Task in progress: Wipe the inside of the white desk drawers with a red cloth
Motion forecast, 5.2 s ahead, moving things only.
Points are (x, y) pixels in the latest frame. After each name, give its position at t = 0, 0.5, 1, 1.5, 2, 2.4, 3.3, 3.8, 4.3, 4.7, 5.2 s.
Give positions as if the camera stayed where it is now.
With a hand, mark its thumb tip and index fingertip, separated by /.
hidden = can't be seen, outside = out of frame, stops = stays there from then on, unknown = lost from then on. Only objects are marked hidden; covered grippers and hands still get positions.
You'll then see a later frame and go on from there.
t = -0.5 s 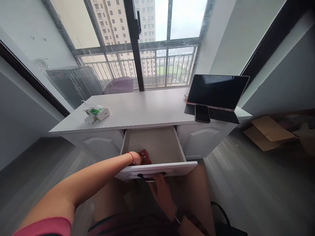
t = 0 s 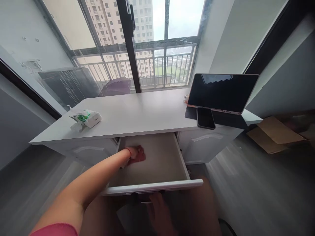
red cloth with white trim: (145, 171) (149, 172) (153, 172) (167, 148) (169, 160) (171, 173) (94, 212) (149, 175) (179, 184) (158, 189) (147, 186)
white drawer with black handle: (149, 190) (149, 189) (149, 185) (148, 190) (150, 193) (148, 185) (149, 182) (147, 173) (147, 173) (148, 173) (150, 171)
right hand: (151, 203)/(147, 197) (152, 204)/(148, 197) (151, 203)/(147, 196) (152, 205)/(147, 198) (152, 206)/(146, 196) (152, 203)/(147, 197) (187, 188)/(186, 174) (187, 177)/(181, 167) (197, 173)/(181, 168) (195, 173)/(181, 169) unknown

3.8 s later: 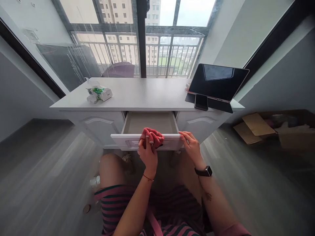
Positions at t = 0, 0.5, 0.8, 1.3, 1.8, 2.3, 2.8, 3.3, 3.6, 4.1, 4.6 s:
red cloth with white trim: (153, 138) (174, 148) (157, 153) (150, 148) (141, 144) (135, 147) (142, 163) (138, 170) (141, 171) (152, 170) (153, 174)
white drawer with black handle: (149, 141) (149, 141) (150, 141) (152, 140) (152, 140) (151, 139) (151, 130) (151, 120) stops
left hand: (151, 145)/(147, 136) (176, 153)/(181, 146) (157, 156)/(165, 151) unknown
right hand: (182, 136)/(178, 132) (190, 132)/(178, 132) (188, 133)/(178, 133) unknown

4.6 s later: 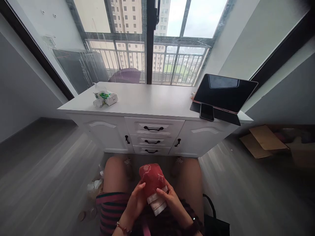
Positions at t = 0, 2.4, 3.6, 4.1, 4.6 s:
red cloth with white trim: (154, 186) (146, 174) (168, 160) (162, 153) (156, 147)
white drawer with black handle: (152, 140) hidden (155, 164) stops
left hand: (145, 183)/(150, 176) (146, 172)/(145, 168) (165, 162)/(170, 161) unknown

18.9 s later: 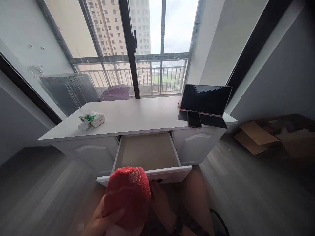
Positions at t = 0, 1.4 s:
red cloth with white trim: (127, 200) (166, 152)
left hand: (123, 198)/(121, 181) (159, 154)/(166, 152)

